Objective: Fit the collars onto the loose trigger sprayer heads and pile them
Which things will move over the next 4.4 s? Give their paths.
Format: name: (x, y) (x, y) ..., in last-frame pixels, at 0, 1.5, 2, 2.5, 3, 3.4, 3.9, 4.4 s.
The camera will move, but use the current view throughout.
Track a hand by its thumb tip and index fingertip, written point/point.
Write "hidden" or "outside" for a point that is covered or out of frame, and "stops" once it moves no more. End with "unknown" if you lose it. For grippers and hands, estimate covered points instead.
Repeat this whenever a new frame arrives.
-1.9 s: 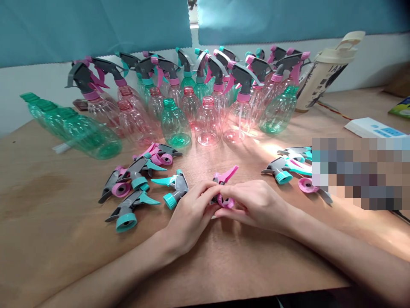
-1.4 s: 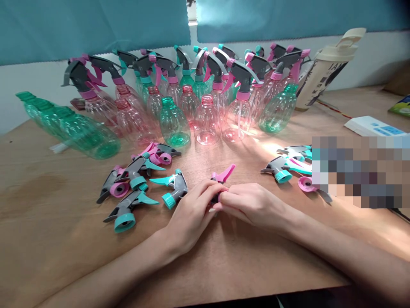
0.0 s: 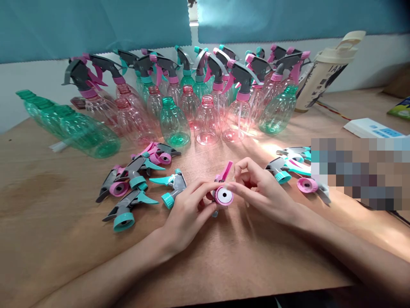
left hand: (214, 202)/(226, 191) (214, 202)/(227, 192) (215, 203)/(228, 191) (215, 203)/(228, 190) (216, 202)/(228, 191) (217, 201)/(228, 189) (223, 203)/(233, 199) (222, 201)/(235, 184)
right hand: (227, 187)/(236, 182) (235, 208)/(226, 193) (232, 200)/(227, 184) (226, 195)/(231, 184) (234, 200)/(228, 190) (232, 198)/(222, 184) (232, 199)/(224, 192) (233, 195)/(237, 189)

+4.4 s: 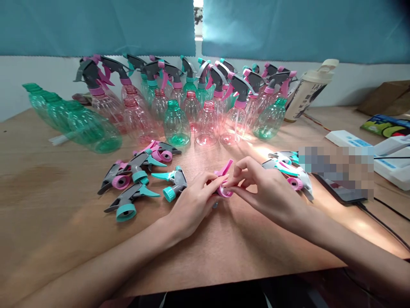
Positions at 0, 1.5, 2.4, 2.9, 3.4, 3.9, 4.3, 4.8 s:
pink and grey trigger sprayer head: (223, 183) (222, 186) (225, 191) (232, 196) (239, 197) (258, 170) (248, 151) (249, 156)
white sealing washer: hidden (222, 192) (226, 196) (234, 203) (245, 205) (266, 173) hidden hidden
left hand: (219, 195)/(232, 180) (218, 198)/(231, 191) (219, 201)/(229, 198) (226, 208)/(241, 191) (239, 211)/(253, 196) (267, 183)/(273, 167) (256, 158)/(249, 151) (208, 179)/(213, 173)
right hand: (230, 188)/(233, 182) (228, 193)/(229, 200) (235, 197)/(229, 197) (249, 194)/(251, 188) (295, 208)/(294, 200) (316, 211)/(314, 203) (311, 208)/(309, 203) (240, 196)/(237, 199)

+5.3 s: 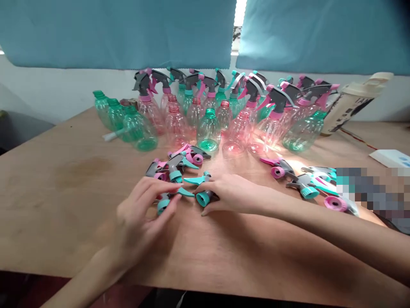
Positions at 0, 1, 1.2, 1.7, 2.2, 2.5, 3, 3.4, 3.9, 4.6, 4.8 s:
teal and grey trigger sprayer head: (206, 188) (251, 193) (250, 190) (243, 189) (242, 190) (244, 190) (243, 188) (243, 191) stops
left hand: (178, 198)/(181, 190) (251, 207)/(260, 192) (254, 205)/(258, 192) (245, 203)/(252, 191) (242, 204)/(253, 192) (242, 204)/(253, 193) (242, 202)/(252, 192) (244, 206)/(253, 195) stops
right hand: (205, 213)/(196, 197) (266, 210)/(260, 199) (283, 200)/(278, 192) (268, 207)/(266, 201) (255, 196)/(258, 193) (256, 198)/(255, 198) (258, 198)/(252, 195) (261, 200)/(260, 202) (259, 198)/(254, 200) (257, 201)/(257, 202) (257, 198)/(258, 203)

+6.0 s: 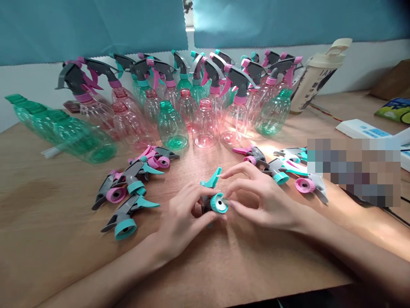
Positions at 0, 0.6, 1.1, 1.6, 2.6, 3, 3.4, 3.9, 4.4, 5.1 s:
teal and grey trigger sprayer head: (213, 195) (215, 196) (214, 196) (214, 195) (213, 194) (215, 195) (211, 192) (214, 192) (216, 192) (233, 203)
white sealing washer: (220, 204) (223, 205) (222, 204) (223, 202) (222, 201) (221, 201) (221, 200) (220, 199) (220, 201) (234, 210)
left hand: (218, 211)/(219, 198) (221, 212)/(223, 196) (218, 209)/(224, 196) (219, 211)/(223, 195) (217, 208)/(225, 190) (220, 211)/(226, 192) (219, 208)/(223, 187) (221, 209)/(224, 188) (219, 210)/(225, 190) (246, 230)/(240, 205)
right hand: (232, 203)/(224, 199) (230, 209)/(223, 200) (224, 207)/(222, 200) (231, 206)/(226, 203) (229, 203)/(227, 202) (228, 202)/(224, 203) (227, 200)/(222, 199) (229, 199)/(231, 201) (231, 203)/(226, 205) (253, 164)/(251, 164)

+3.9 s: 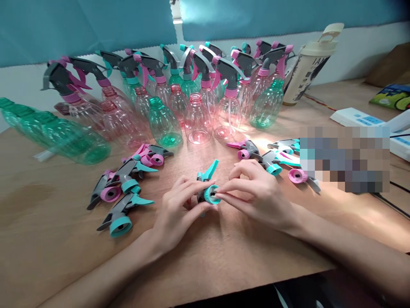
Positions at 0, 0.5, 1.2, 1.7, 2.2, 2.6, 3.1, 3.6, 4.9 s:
teal and grey trigger sprayer head: (207, 187) (208, 187) (225, 197) (275, 159) (261, 152) stops
teal and grey trigger sprayer head: (124, 209) (124, 209) (124, 209) (124, 209) (124, 209) (124, 209) (124, 209) (161, 201) (158, 185)
teal and grey trigger sprayer head: (129, 172) (129, 172) (129, 172) (129, 172) (129, 172) (129, 172) (129, 172) hidden (141, 185)
white sealing washer: (213, 194) (213, 195) (226, 204) (268, 167) (265, 154) stops
left hand: (213, 203)/(216, 183) (211, 204)/(216, 185) (237, 222)/(231, 199) (287, 182)/(289, 165) (270, 179)/(270, 161) (172, 214)/(177, 202) (108, 215)/(112, 189) (170, 232)/(169, 194) (150, 205)/(143, 183)
right hand: (220, 193)/(222, 195) (221, 197)/(216, 199) (242, 157)/(240, 158) (325, 149)/(323, 139) (303, 174)/(302, 168) (238, 178)/(236, 168) (232, 168)/(235, 148) (208, 191)/(208, 160) (148, 169)/(139, 161)

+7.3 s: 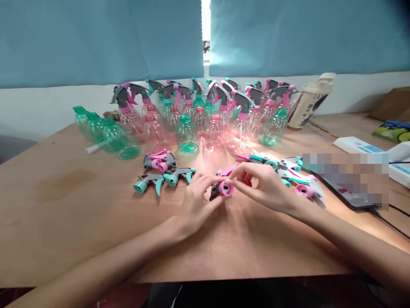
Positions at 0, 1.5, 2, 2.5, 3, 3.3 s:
pink and grey trigger sprayer head: (222, 187) (231, 186) (230, 186) (231, 184) (232, 192) (226, 187)
white sealing washer: hidden hidden hidden hidden (237, 209) (242, 201)
left hand: (227, 193)/(227, 182) (227, 205)/(237, 197) (233, 207)/(241, 200) (231, 207)/(239, 193) (236, 214)/(239, 205) (230, 206)/(238, 195)
right hand: (230, 184)/(231, 182) (228, 211)/(228, 196) (232, 206)/(227, 204) (241, 199)/(235, 207) (241, 205)/(237, 209) (246, 196)/(246, 203)

